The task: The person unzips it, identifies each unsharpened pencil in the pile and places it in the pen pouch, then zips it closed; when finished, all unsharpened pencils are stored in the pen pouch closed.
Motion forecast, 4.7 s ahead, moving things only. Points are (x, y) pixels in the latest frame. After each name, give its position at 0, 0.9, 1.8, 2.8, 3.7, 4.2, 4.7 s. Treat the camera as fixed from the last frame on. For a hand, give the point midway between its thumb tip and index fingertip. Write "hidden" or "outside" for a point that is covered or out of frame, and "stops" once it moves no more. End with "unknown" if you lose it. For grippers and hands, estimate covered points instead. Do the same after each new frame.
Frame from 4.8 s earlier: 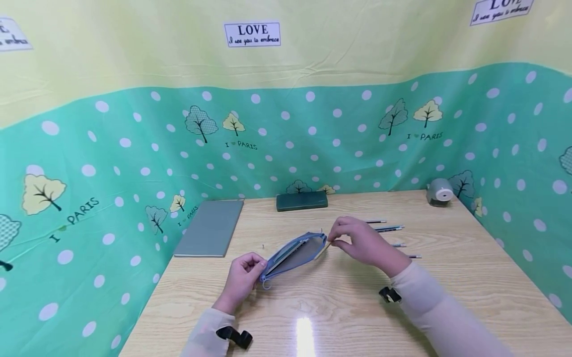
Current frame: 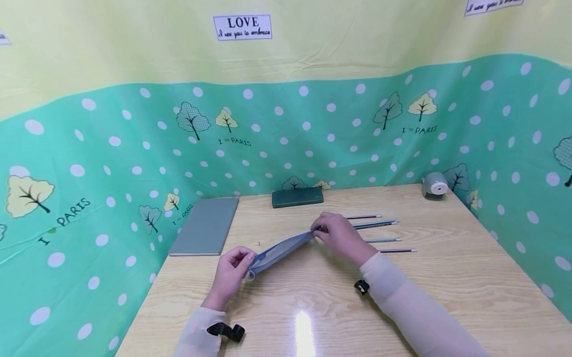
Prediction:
blue mesh zipper pen pouch: (282, 252) (289, 248) (294, 245) (302, 238) (300, 240) (293, 255) (293, 250)
left hand: (249, 258) (259, 269) (276, 274) (289, 268) (271, 265) (252, 254) (246, 244)
right hand: (308, 234) (312, 231) (300, 255) (297, 276) (303, 253) (327, 236) (344, 239)

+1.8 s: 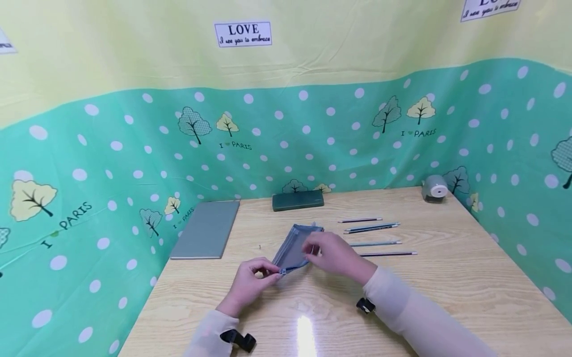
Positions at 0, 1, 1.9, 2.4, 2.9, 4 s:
left hand: (277, 276) (289, 271) (271, 267) (252, 257) (247, 247) (249, 270)
right hand: (301, 257) (297, 278) (303, 256) (328, 238) (344, 241) (333, 270)

